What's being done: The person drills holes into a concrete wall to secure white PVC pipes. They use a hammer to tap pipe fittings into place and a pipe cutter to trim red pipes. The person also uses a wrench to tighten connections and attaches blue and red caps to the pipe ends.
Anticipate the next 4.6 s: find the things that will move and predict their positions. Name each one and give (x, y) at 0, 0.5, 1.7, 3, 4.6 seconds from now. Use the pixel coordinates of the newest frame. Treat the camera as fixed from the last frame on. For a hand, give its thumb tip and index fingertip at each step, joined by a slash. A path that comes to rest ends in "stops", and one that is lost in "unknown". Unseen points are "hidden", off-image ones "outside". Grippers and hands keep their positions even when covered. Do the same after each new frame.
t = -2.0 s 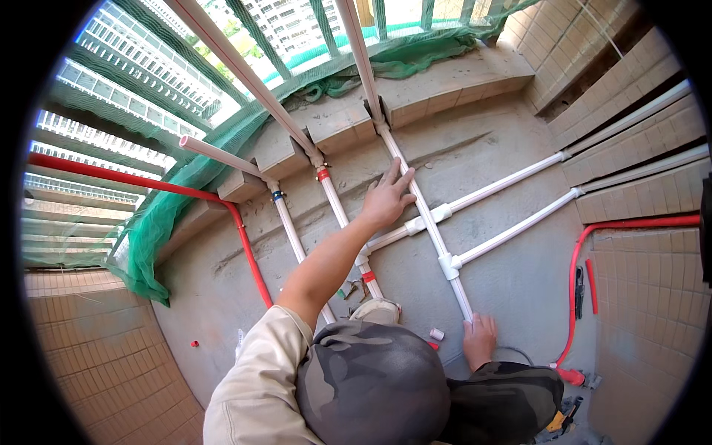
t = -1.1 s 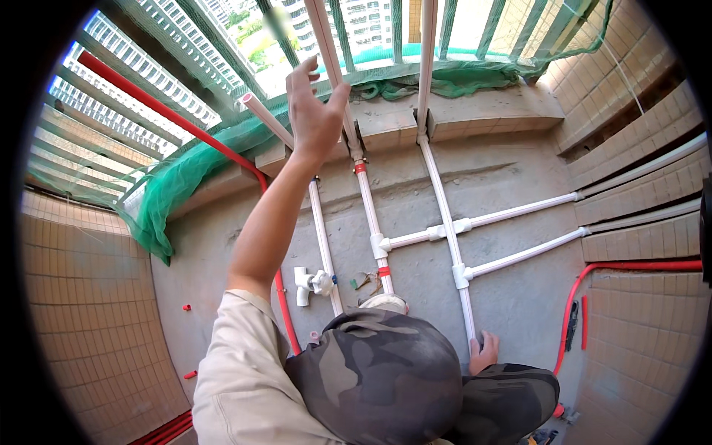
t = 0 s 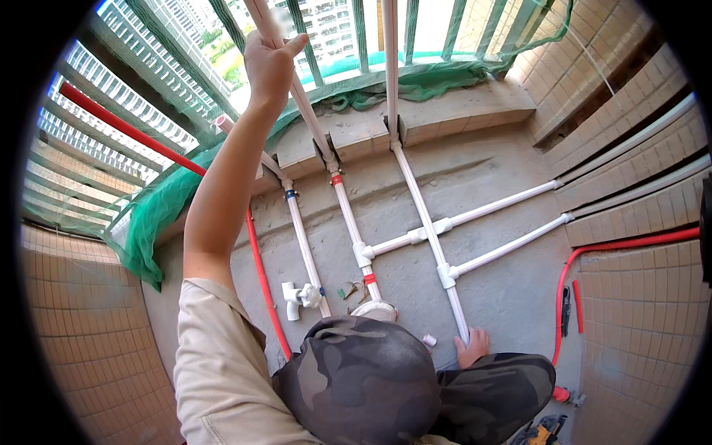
yellow and grey rotary hammer drill: (540, 434) (540, 434) (540, 434) (532, 433) (576, 352)
left hand: (304, 33)/(281, 34) (405, 13)/(399, 20) (424, 181)/(429, 160) (402, 308)/(403, 297) (420, 306)/(413, 304)
right hand: (456, 340)/(470, 331) (457, 338)/(469, 327) (455, 340)/(471, 326) outside (611, 350)/(611, 341)

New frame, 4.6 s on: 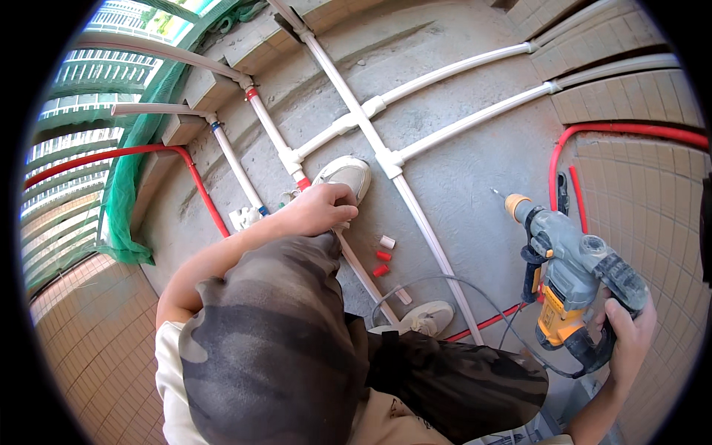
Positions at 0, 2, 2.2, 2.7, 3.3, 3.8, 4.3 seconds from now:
yellow and grey rotary hammer drill: (571, 280) (569, 255) (566, 261) (567, 243) (567, 226) (569, 239) (559, 280)
left hand: (353, 211)/(350, 208) (357, 118)/(345, 88) (364, 135)/(352, 126) (396, 188)/(387, 205) (364, 132)/(352, 145) (322, 54)/(314, 63) (319, 52)/(312, 61)
right hand: (615, 301)/(618, 283) (602, 263)/(621, 259) (600, 271)/(617, 269) (592, 263)/(601, 258) (591, 253)/(599, 244) (597, 258)/(604, 247) (598, 300)/(602, 301)

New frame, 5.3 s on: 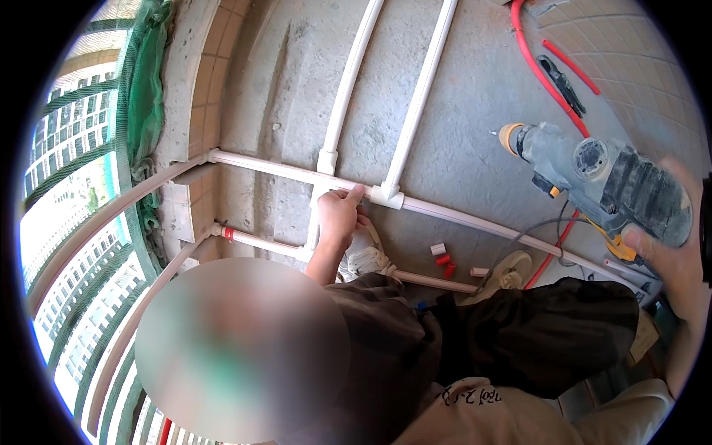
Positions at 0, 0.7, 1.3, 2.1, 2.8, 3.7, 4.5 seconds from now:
yellow and grey rotary hammer drill: (606, 189) (606, 181) (601, 184) (608, 180) (601, 190) (613, 189) (630, 157)
left hand: (357, 187)/(360, 203) (359, 192)/(344, 201) (364, 185)/(290, 174) unknown
right hand: (625, 231)/(644, 199) (632, 221)/(651, 184) (644, 210)/(651, 167) (648, 193)/(655, 162) (638, 216)/(647, 183) (620, 221)/(629, 202) unknown

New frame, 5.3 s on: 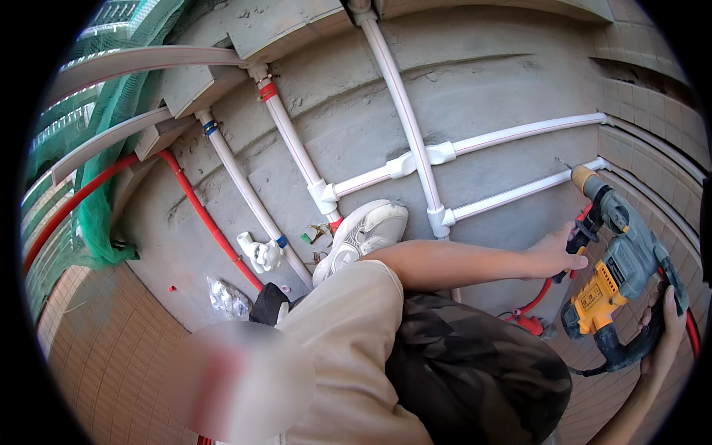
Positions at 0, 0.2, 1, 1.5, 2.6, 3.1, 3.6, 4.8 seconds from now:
yellow and grey rotary hammer drill: (617, 273) (616, 266) (639, 229) (640, 222) (638, 233) (639, 216) (640, 210) (646, 214)
left hand: (584, 263)/(571, 222) (584, 230)/(575, 201) (622, 185)/(623, 193) (617, 178)/(618, 186) (616, 185)/(614, 191) (615, 172)/(613, 179) (616, 167)/(611, 173) (620, 163)/(615, 168)
right hand: (671, 287)/(662, 279) (670, 290)/(663, 275) (686, 235)/(680, 245) (690, 223)/(686, 222) (686, 245)/(677, 252) (688, 222)/(680, 228) (686, 215)/(682, 209) (692, 219)/(685, 228)

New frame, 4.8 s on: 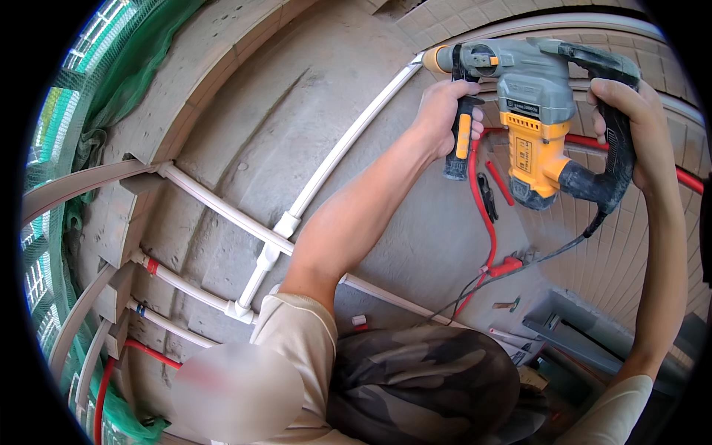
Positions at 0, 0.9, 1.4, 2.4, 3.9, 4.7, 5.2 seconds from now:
yellow and grey rotary hammer drill: (536, 120) (522, 95) (514, 80) (504, 87) (510, 85) (564, 109) (569, 188)
left hand: (475, 89)/(475, 97) (462, 81)/(463, 87) (458, 74)/(462, 81) (451, 74)/(452, 83) (468, 88)/(462, 82) (510, 103)/(501, 87) (516, 178)/(516, 160)
right hand: (598, 81)/(596, 98) (563, 37)/(562, 53) (547, 17)/(553, 33) (537, 30)/(538, 41) (541, 33)/(541, 43) (636, 88)/(629, 90) (628, 173)/(621, 183)

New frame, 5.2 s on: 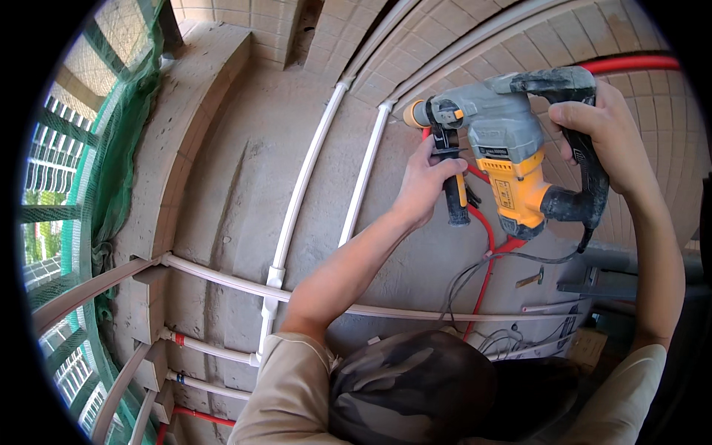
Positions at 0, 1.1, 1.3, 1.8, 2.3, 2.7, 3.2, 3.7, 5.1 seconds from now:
yellow and grey rotary hammer drill: (511, 154) (508, 172) (510, 186) (519, 226) (529, 191) (510, 161) (502, 162) (510, 167) (508, 156)
left hand: (460, 165)/(457, 147) (366, 184)/(352, 170) (371, 227)/(347, 193) (354, 223)/(344, 196) (352, 221)/(342, 194) (355, 223)/(347, 197) (357, 222)/(346, 196) (356, 224)/(346, 197) (404, 208)/(386, 173)
right hand: (558, 107)/(557, 122) (530, 121)/(532, 126) (544, 151)/(544, 152) (543, 189)/(542, 193) (550, 136)/(548, 135) (528, 103)/(531, 110) (518, 91)/(522, 101) (540, 115)/(537, 119) (541, 107)/(537, 110)

